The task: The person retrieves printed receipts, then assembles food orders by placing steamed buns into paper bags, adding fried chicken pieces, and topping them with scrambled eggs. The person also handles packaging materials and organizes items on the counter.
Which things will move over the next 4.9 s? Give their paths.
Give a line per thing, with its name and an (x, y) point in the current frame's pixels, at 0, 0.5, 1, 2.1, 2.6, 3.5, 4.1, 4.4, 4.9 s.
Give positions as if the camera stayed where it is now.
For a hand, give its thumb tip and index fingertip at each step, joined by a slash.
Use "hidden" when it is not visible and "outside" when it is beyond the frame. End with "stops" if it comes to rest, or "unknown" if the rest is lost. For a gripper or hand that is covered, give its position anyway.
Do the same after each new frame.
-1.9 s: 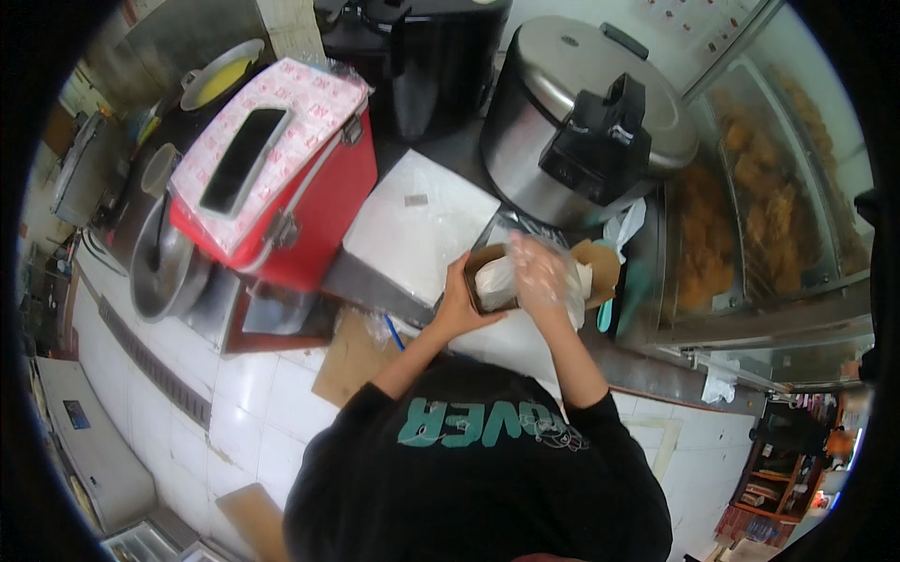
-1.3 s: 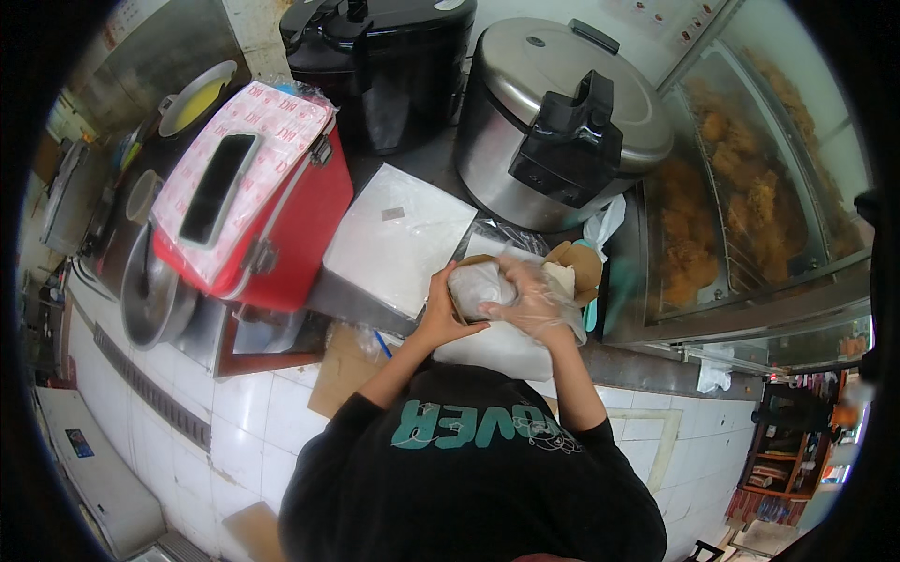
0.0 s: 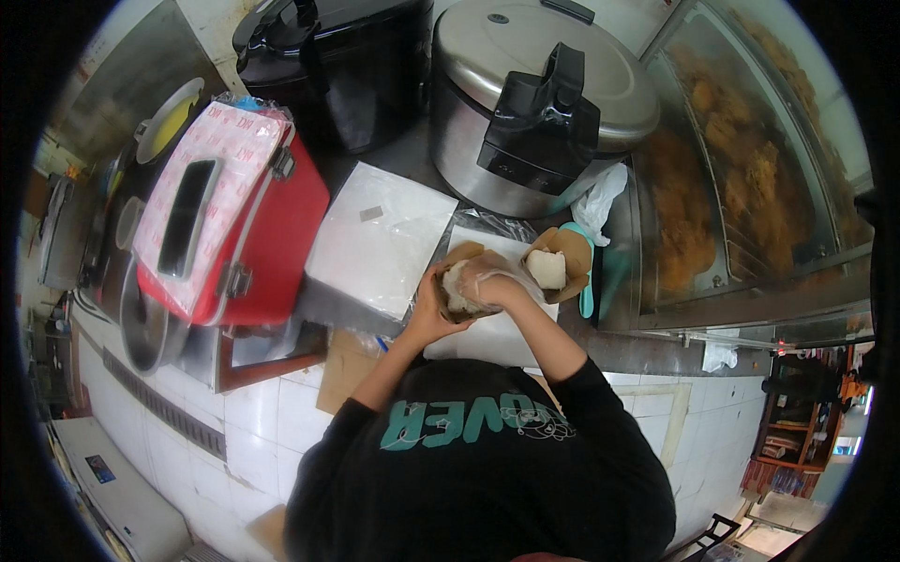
sliding glass cabinet door: hidden hidden hidden (809, 288) (825, 304) (871, 324) stops
left hand: (472, 321)/(438, 261) (470, 319)/(437, 261) (471, 319)/(437, 262) (416, 299)/(379, 253) (438, 287)/(391, 256) (386, 304)/(351, 294) (382, 305)/(350, 297) (391, 298)/(358, 289) (390, 294)/(358, 285)
right hand: (463, 287)/(463, 279) (531, 270)/(532, 267) (527, 279)/(532, 271) (795, 313)/(793, 324) (835, 284)/(840, 287) (861, 220)/(866, 222) (850, 208)/(854, 207) (854, 203)/(857, 204) (858, 204)/(857, 211)

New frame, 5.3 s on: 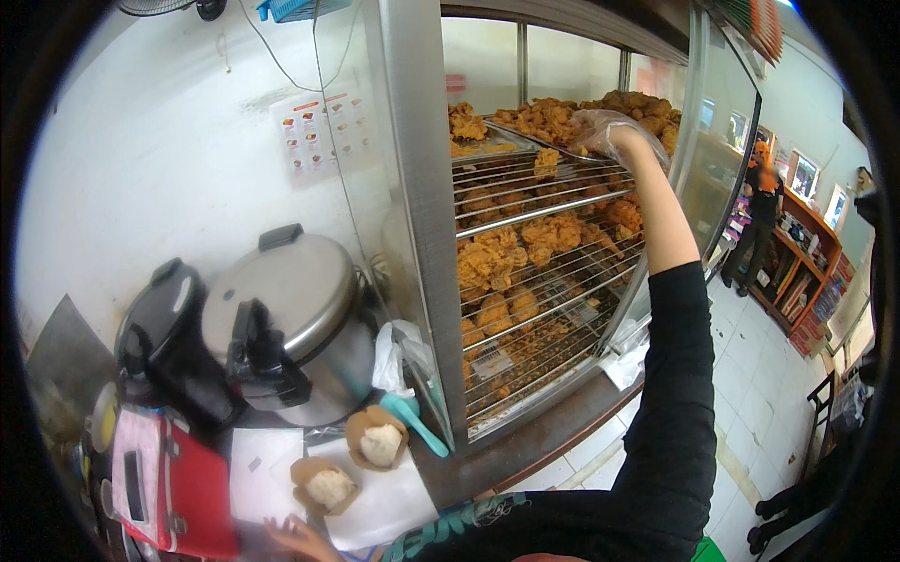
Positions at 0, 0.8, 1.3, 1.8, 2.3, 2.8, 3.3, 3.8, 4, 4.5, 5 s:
handful of fried chicken pieces: hidden (587, 134) (593, 121) (549, 295) (377, 445) stops
left hand: (287, 517)/(263, 517) (295, 525)/(271, 525) (298, 525)/(275, 524) (305, 518)/(280, 514) (308, 540)/(284, 538) (303, 536)/(277, 533) (280, 520)/(258, 519) stops
right hand: (572, 142)/(574, 125) (567, 123)/(590, 126) (587, 122)/(594, 112) (574, 274)/(565, 233) (373, 433)/(375, 427) (390, 444)/(381, 439) (567, 118)/(574, 107) (564, 144)/(561, 129) (563, 126)/(562, 109) (541, 163)/(552, 144) (541, 140)/(555, 134)

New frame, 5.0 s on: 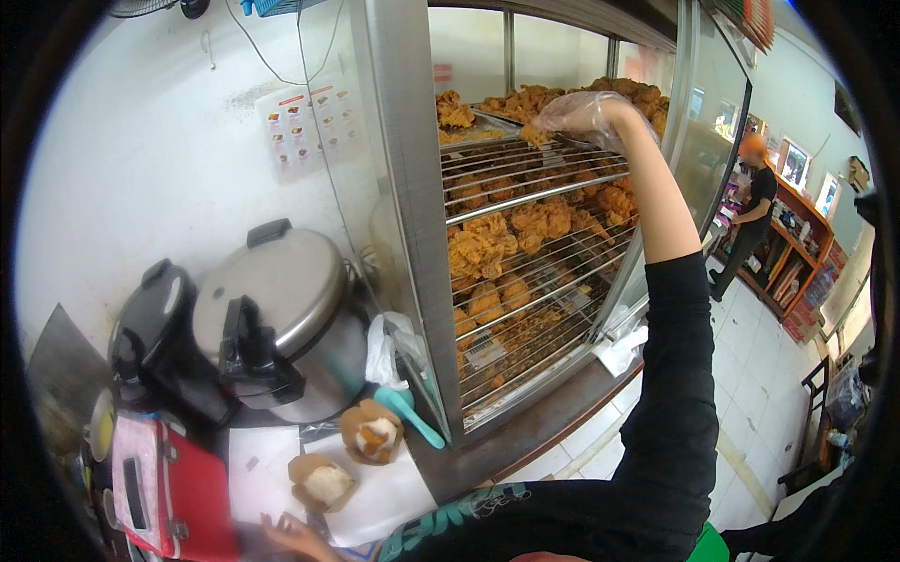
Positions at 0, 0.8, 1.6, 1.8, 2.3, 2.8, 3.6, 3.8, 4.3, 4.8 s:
handful of fried chicken pieces: (536, 135) hidden (555, 115) (558, 96) (642, 134) (289, 454) (333, 486) (325, 487) (339, 486) (340, 488)
left hand: (282, 515)/(260, 515) (297, 516)/(276, 519) (306, 517)/(282, 520) (303, 522)/(277, 525) (286, 519)/(261, 516) (303, 505)/(284, 494) (316, 503)/(298, 485) (322, 503)/(304, 482) (353, 508)/(303, 474) (358, 510)/(313, 480)
right hand: (530, 127)/(544, 121) (516, 94)/(538, 93) (543, 124)/(544, 113) (541, 91)/(551, 87) (645, 88)/(601, 92) (286, 464)/(291, 454) (328, 477)/(326, 467) (322, 479)/(321, 471) (346, 447)/(343, 439) (329, 494)/(333, 489)

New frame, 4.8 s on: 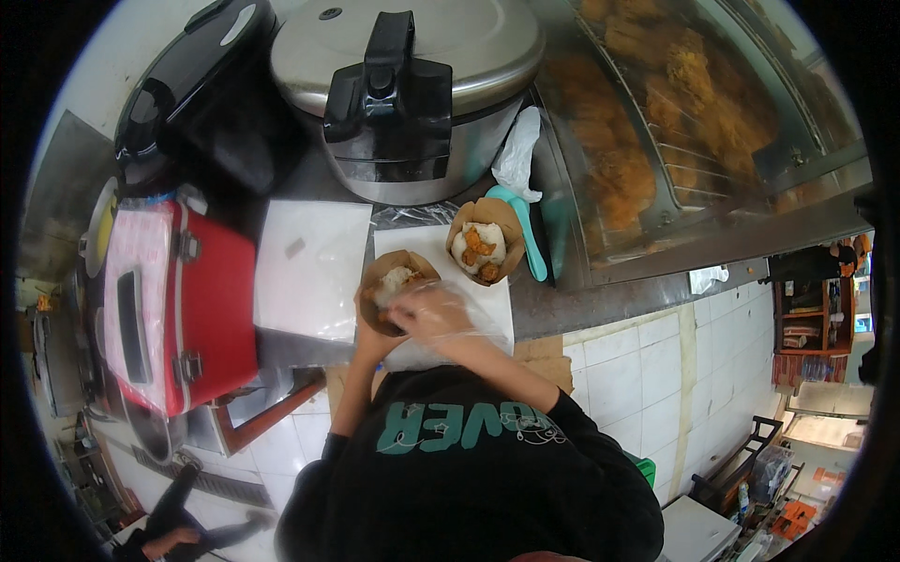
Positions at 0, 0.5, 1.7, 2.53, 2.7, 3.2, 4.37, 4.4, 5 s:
brown paper bowl with rice: (398, 291) (403, 289) (402, 287) (400, 284) (399, 284) (384, 281) (397, 282) (398, 282) (409, 264)
handful of fried chicken pieces: (407, 299) (405, 301) (406, 298) (404, 299) (404, 297) (388, 296) (402, 298) (403, 298) (411, 282)
left hand: (418, 327)/(372, 280) (417, 325)/(371, 278) (417, 320)/(374, 278) (417, 319)/(373, 279) (416, 317)/(371, 278) (406, 317)/(365, 278) (415, 317)/(365, 280) (416, 317)/(366, 280) (422, 303)/(380, 256)
right hand: (402, 308)/(406, 301) (489, 244)/(490, 227) (460, 251)/(470, 238) (481, 257)/(485, 250) (474, 259)/(485, 253) (820, 253)/(808, 237) (496, 270)/(508, 260) (489, 268)/(499, 259) (470, 284)/(479, 273)

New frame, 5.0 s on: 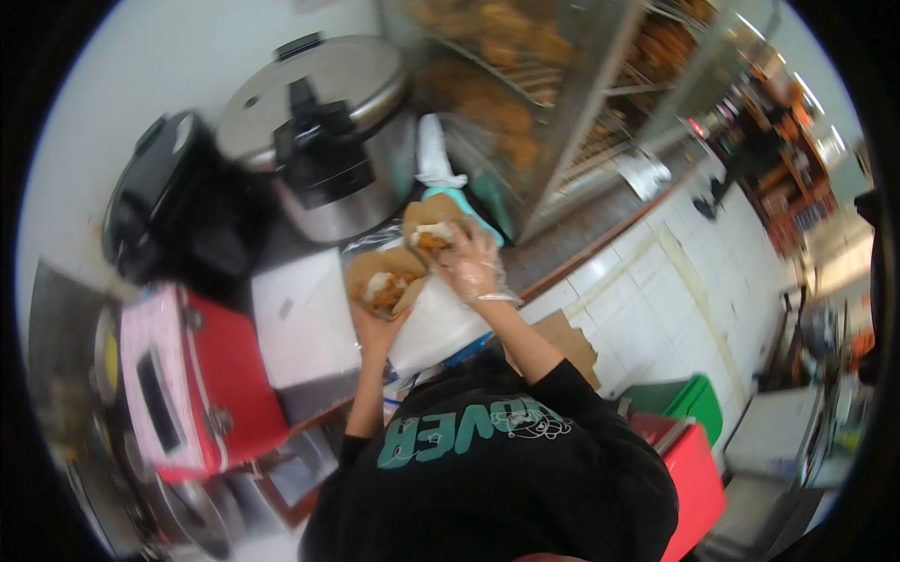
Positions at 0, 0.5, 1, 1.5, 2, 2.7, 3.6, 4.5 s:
brown paper bowl with rice: (385, 284) (391, 281) (391, 281) (391, 281) (391, 281) (391, 281) (414, 315) (673, 314)
brown paper bowl with rice: (435, 229) (431, 239) (431, 239) (431, 239) (431, 239) (431, 239) (455, 240) (716, 317)
handful of fried chicken pieces: (430, 242) hidden hidden hidden hidden (455, 256) (444, 255) hidden
handful of fried chicken pieces: (391, 292) (402, 300) (402, 300) (402, 300) (402, 300) (402, 300) (416, 326) (669, 319)
pair of white wrapped rice portions: hidden hidden (574, 524) (574, 524) (584, 525) (614, 430) (333, 341) (682, 123)
left hand: (409, 309)/(359, 286) (520, 380)/(535, 328) (563, 514)/(572, 516) (592, 494)/(601, 494) (579, 492)/(589, 490) (578, 429)/(593, 397) (289, 376)/(302, 319) (658, 108)/(641, 95)
right hand: (439, 270)/(442, 258) (579, 347)/(620, 331) (610, 550)/(611, 544) (543, 519)/(527, 519) (570, 517)/(564, 511) (592, 429)/(597, 415) (439, 283)/(447, 279) (699, 315)/(699, 316)

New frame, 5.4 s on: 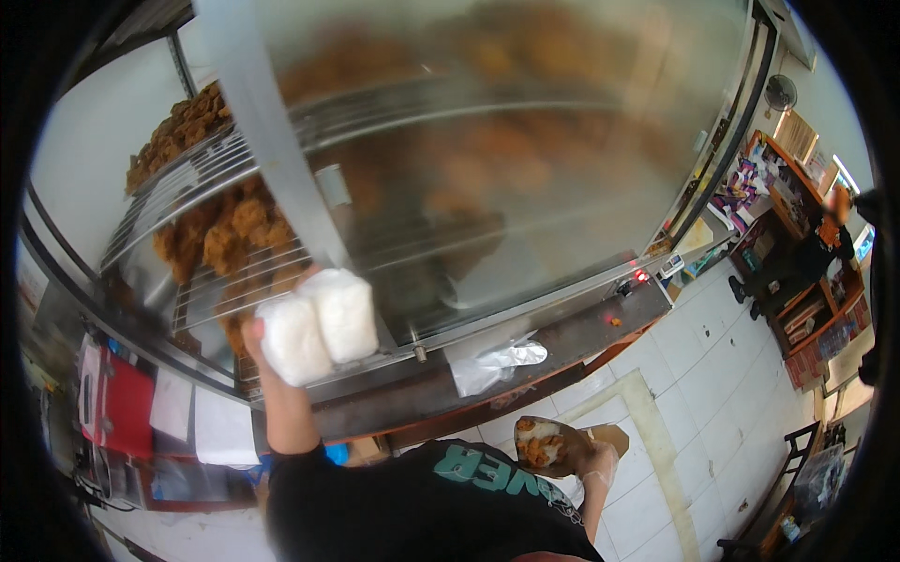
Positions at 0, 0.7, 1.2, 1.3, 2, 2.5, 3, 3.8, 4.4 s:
brown paper bowl with rice: (546, 447) (647, 412) (700, 365) (710, 348) (726, 221) (716, 210) stops
brown paper bowl with rice: (602, 444) (691, 409) (731, 372) (740, 355) (735, 206) (712, 192) stops
sliding glass cabinet door: (499, 169) (627, 189) hidden hidden hidden hidden hidden hidden hidden
handful of fried chicken pieces: (539, 450) (644, 418) (694, 368) (705, 351) (726, 225) (716, 213) stops
pair of white wrapped rice portions: (318, 327) (339, 360) (705, 286) (722, 279) (706, 245) (712, 233) (717, 238) (717, 249) (715, 253)
small metal scoop: hidden hidden hidden hidden (734, 169) (719, 170) (707, 169) stops
portion of scrambled egg: hidden hidden hidden hidden hidden hidden hidden (695, 182) (698, 202)
left hand: (245, 320)/(311, 270) (325, 423)/(293, 338) (697, 265)/(702, 264) (714, 260)/(719, 264) (700, 235)/(695, 239) (712, 229)/(701, 232) (720, 236)/(708, 240) (719, 247)/(707, 252) (717, 251)/(705, 254)
right hand: (577, 447)/(582, 442) (676, 409)/(676, 411) (721, 366)/(721, 369) (731, 349)/(731, 352) (733, 210)/(733, 211) (716, 182)/(715, 181) (704, 185)/(700, 180) (710, 169)/(701, 170) (708, 175)/(704, 172)

